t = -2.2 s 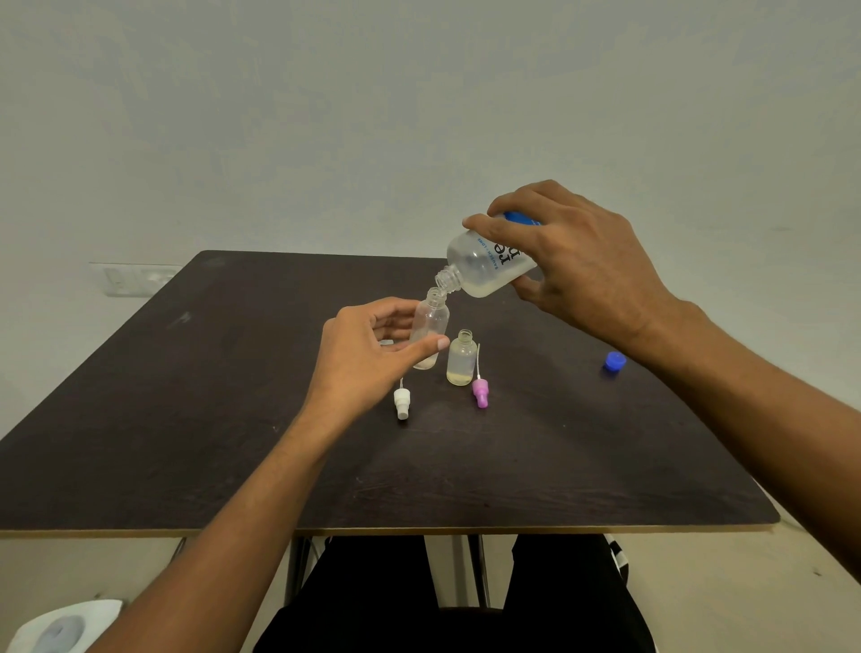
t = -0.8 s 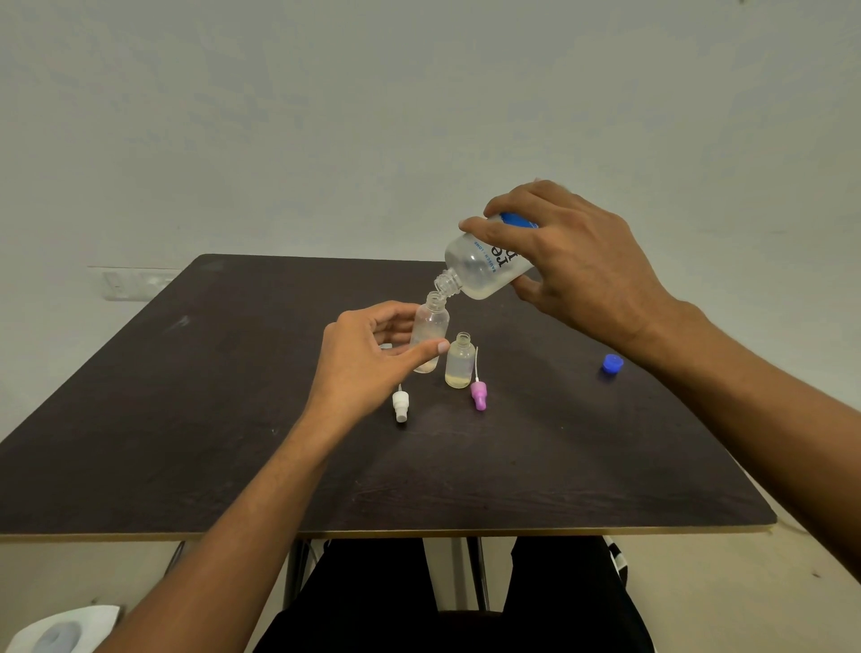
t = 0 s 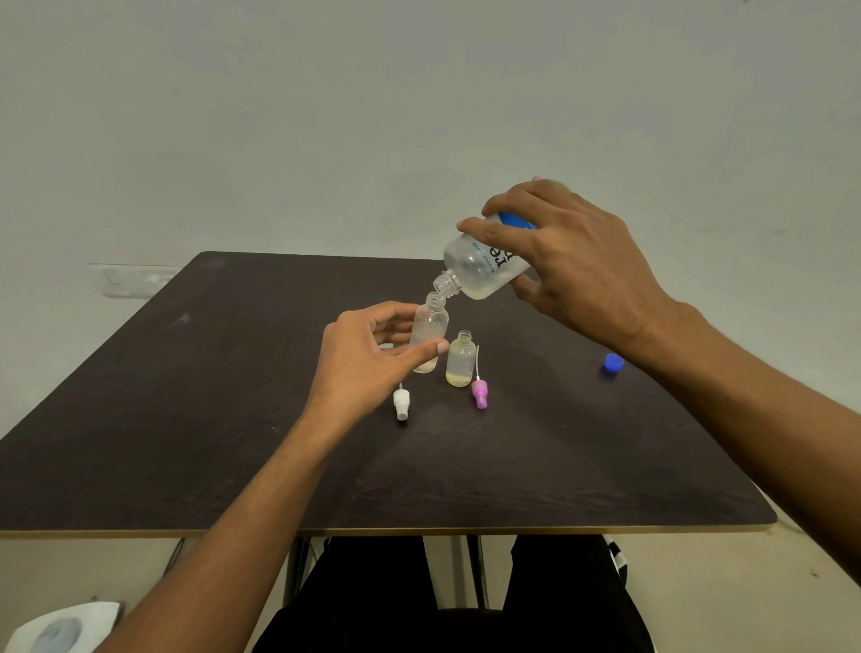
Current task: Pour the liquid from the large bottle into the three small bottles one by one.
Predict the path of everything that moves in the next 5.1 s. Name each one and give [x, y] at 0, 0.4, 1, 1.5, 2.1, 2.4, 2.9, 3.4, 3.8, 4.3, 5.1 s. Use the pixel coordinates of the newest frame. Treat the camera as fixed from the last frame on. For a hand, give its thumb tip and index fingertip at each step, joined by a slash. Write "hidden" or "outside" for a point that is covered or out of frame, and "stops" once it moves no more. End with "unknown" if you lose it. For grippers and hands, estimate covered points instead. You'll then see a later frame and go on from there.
large clear bottle with blue label: [498, 254] [498, 254] [499, 248] [496, 247] [496, 246] [499, 253] [507, 280] [508, 307] [529, 307] [554, 333] [547, 344]
small clear bottle: [429, 333] [431, 333] [433, 334] [432, 335] [432, 336] [432, 335] [432, 331] [430, 330] [429, 331] [439, 338] [367, 332]
left hand: [449, 345]/[432, 311] [451, 345]/[436, 310] [453, 345]/[438, 312] [450, 347]/[434, 314] [450, 347]/[433, 312] [451, 346]/[435, 312] [449, 341]/[432, 311] [447, 340]/[431, 312] [447, 340]/[431, 311] [454, 349]/[438, 319] [384, 339]/[368, 315]
right hand: [516, 259]/[478, 213] [517, 258]/[477, 210] [514, 257]/[477, 208] [512, 255]/[471, 210] [513, 255]/[468, 211] [516, 266]/[475, 217] [509, 307]/[489, 240] [492, 331]/[509, 263] [514, 317]/[531, 269] [536, 344]/[560, 294] [529, 359]/[554, 303]

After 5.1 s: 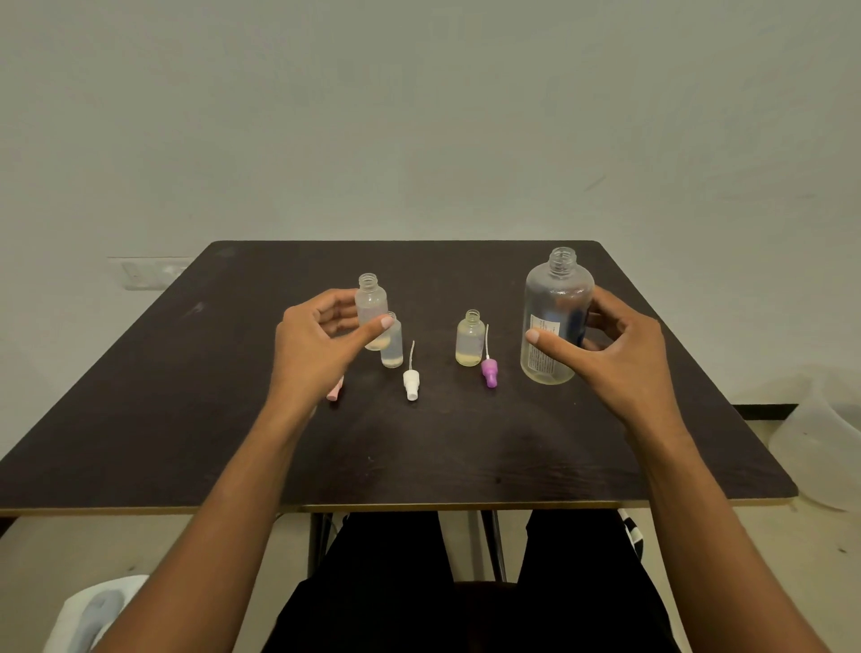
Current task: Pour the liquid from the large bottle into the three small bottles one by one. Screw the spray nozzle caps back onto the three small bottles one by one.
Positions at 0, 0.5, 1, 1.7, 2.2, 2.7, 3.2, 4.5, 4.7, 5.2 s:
large clear bottle with blue label: [556, 319] [543, 330] [557, 339] [571, 340] [606, 334] [677, 311] [659, 287] [618, 274] [609, 272] [609, 272]
small clear bottle: [373, 312] [319, 323] [316, 335] stops
left hand: [390, 319]/[374, 296] [332, 329]/[317, 310] [327, 342]/[314, 323] [330, 323]/[277, 289] [435, 298]/[392, 231] [615, 367]/[598, 289] [610, 333]/[596, 283] [591, 310]/[562, 263] [589, 304]/[561, 259] [550, 333]/[535, 287]
right hand: [536, 334]/[562, 278] [537, 343]/[561, 289] [547, 357]/[575, 302] [556, 360]/[582, 306] [574, 354]/[599, 299] [610, 338]/[634, 286] [605, 308]/[619, 278] [588, 288]/[615, 256] [600, 284]/[634, 247] [597, 314]/[618, 274]

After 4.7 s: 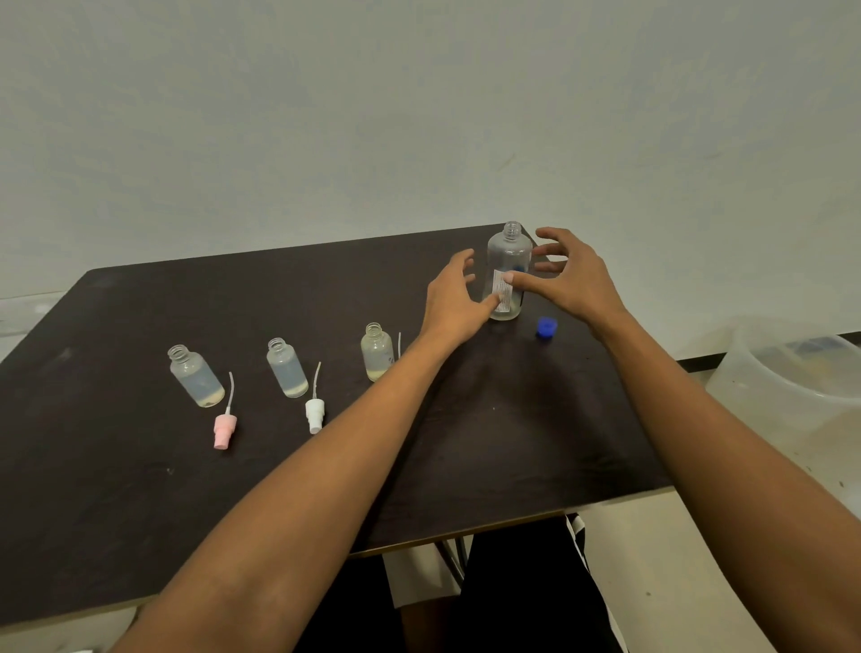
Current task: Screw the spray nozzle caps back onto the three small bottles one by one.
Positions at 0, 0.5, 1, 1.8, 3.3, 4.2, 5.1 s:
purple spray nozzle cap: [402, 382] [402, 382] [402, 382] [400, 395] [373, 290] [371, 299] [376, 305]
left hand: [499, 298]/[467, 252] [448, 343]/[427, 293] [382, 360]/[356, 310] [387, 361]/[368, 332] [387, 347]/[367, 314] [387, 348]/[366, 313] [394, 355]/[372, 316]
right hand: [506, 276]/[539, 231] [489, 319]/[509, 270] [441, 360]/[434, 323] [407, 391]/[381, 385] [375, 305]/[373, 277] [372, 310]/[356, 275] [368, 310]/[371, 290]

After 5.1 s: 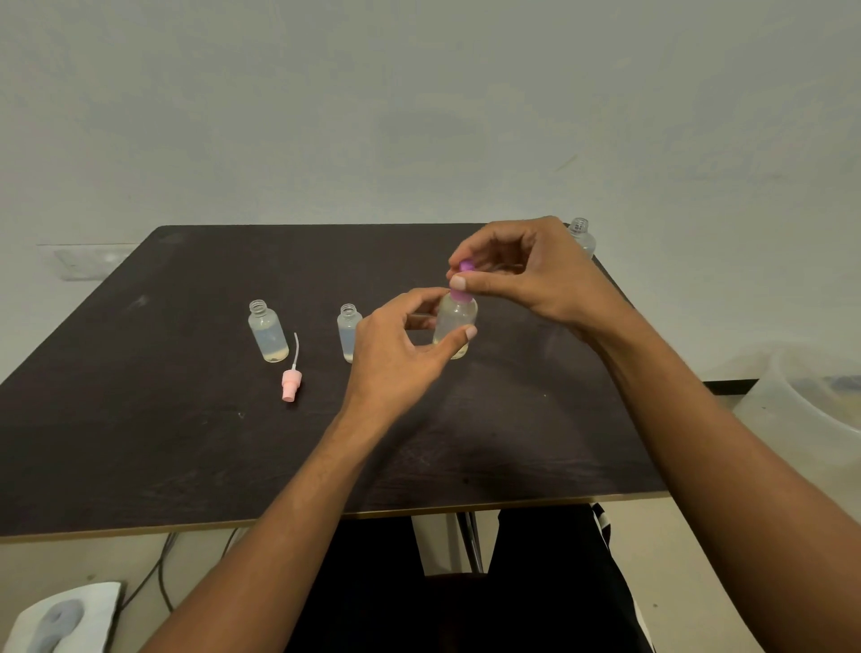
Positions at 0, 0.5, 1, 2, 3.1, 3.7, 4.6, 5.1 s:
small clear bottle: [455, 324] [458, 324] [463, 326] [452, 250] [430, 255] stops
purple spray nozzle cap: [463, 279] [468, 279] [470, 283] [450, 222] [434, 226] stops
white spray nozzle cap: hidden hidden hidden hidden hidden [377, 394] [372, 387] [370, 362]
left hand: [470, 329]/[451, 291] [475, 328]/[456, 294] [479, 330]/[458, 297] [455, 254]/[445, 242] [446, 228]/[418, 195] [416, 292]/[399, 254] [358, 337]/[342, 315] [359, 331]/[346, 313]
right hand: [457, 282]/[458, 265] [471, 283]/[452, 261] [470, 290]/[461, 266] [449, 228]/[443, 217] [459, 199]/[464, 179] [445, 270]/[444, 238] [388, 384]/[354, 383] [390, 355]/[367, 340]

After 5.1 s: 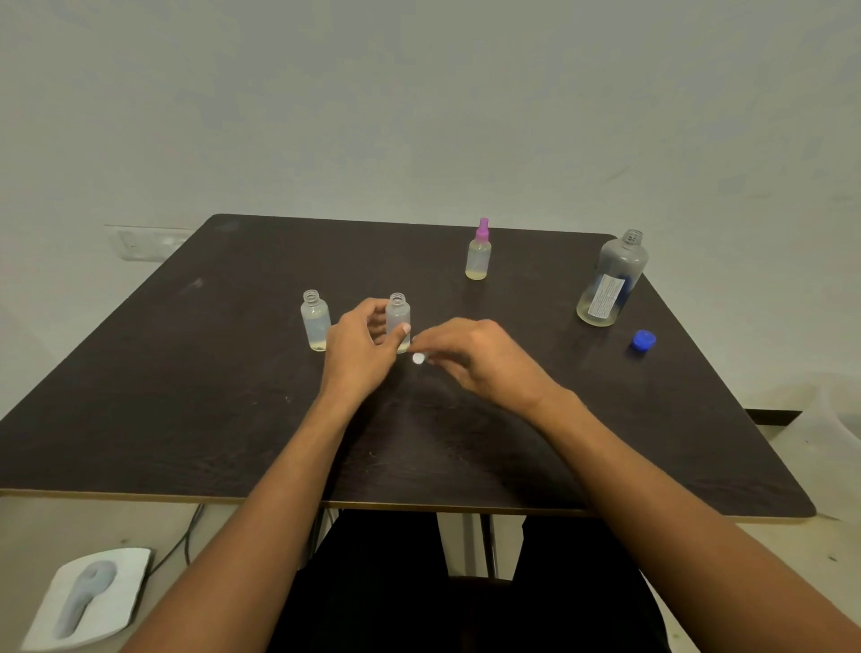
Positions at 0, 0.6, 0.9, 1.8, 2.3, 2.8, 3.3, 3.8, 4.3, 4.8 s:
small slim clear bottle: [398, 323] [444, 319] [455, 318] [461, 321] [466, 322] [468, 324] [466, 324] stops
white spray nozzle cap: [420, 358] [492, 208] [471, 247] [468, 274] [475, 276] [475, 279] [473, 279] [474, 274] [477, 276] [469, 280]
left hand: [405, 327]/[394, 309] [450, 322]/[440, 292] [461, 323]/[452, 290] [468, 321]/[454, 287] [473, 321]/[459, 287] [476, 320]/[462, 289] [475, 323]/[462, 289] [475, 323]/[460, 288] [475, 321]/[463, 285] [467, 324]/[457, 292]
right hand: [436, 353]/[415, 336] [492, 221]/[496, 189] [477, 258]/[474, 227] [459, 286]/[464, 266] [466, 283]/[471, 267] [479, 282]/[465, 260] [477, 288]/[459, 259] [461, 290]/[472, 262] [467, 299]/[466, 263] [457, 301]/[461, 268]

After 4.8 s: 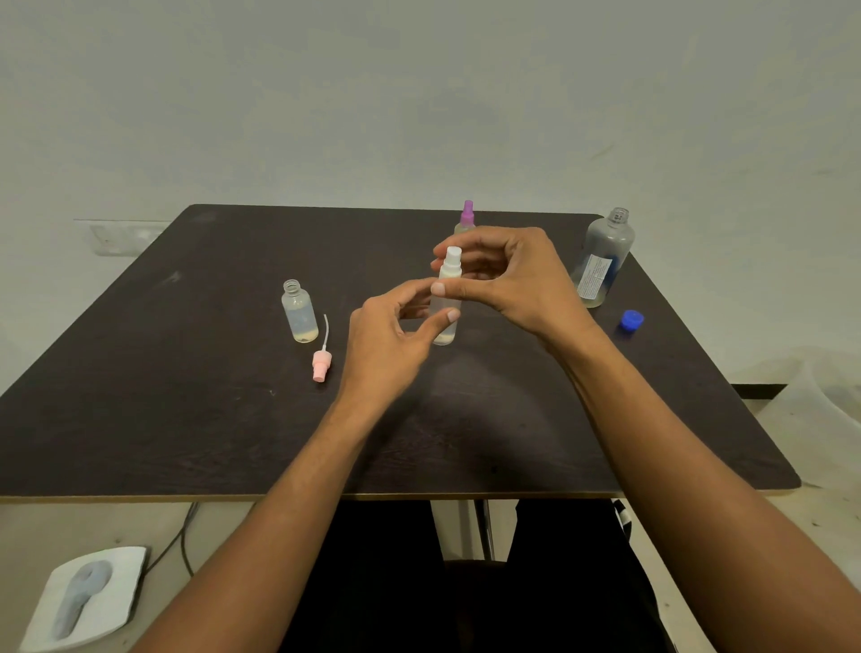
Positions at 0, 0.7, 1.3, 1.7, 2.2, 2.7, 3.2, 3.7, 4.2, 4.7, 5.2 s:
small clear bottle: [300, 312] [300, 312] [300, 312] [300, 312] [300, 312] [300, 312] [300, 312] [300, 312] [301, 311] [352, 290] [406, 286]
small slim clear bottle: [445, 311] [417, 237] stops
white spray nozzle cap: [452, 264] [420, 203] [420, 210] stops
pink spray nozzle cap: [321, 364] [321, 364] [321, 364] [321, 364] [321, 364] [321, 364] [321, 364] [321, 364] [318, 369] [396, 199] [448, 152]
left hand: [452, 309]/[441, 277] [423, 236]/[413, 219] [421, 241]/[415, 227] [420, 240]/[413, 227] [425, 227]/[401, 199] [422, 244]/[395, 203] [381, 277]/[357, 234] [306, 318]/[269, 280] [313, 323]/[299, 302] [361, 303]/[348, 271] [419, 295]/[406, 259]
right hand: [440, 285]/[444, 251] [425, 207]/[420, 191] [425, 213]/[421, 198] [423, 212]/[418, 197] [445, 180]/[437, 168] [445, 214]/[440, 195] [427, 256]/[422, 225] [349, 360]/[308, 346] [331, 364]/[308, 365] [393, 205]/[396, 174] [448, 165]/[451, 128]

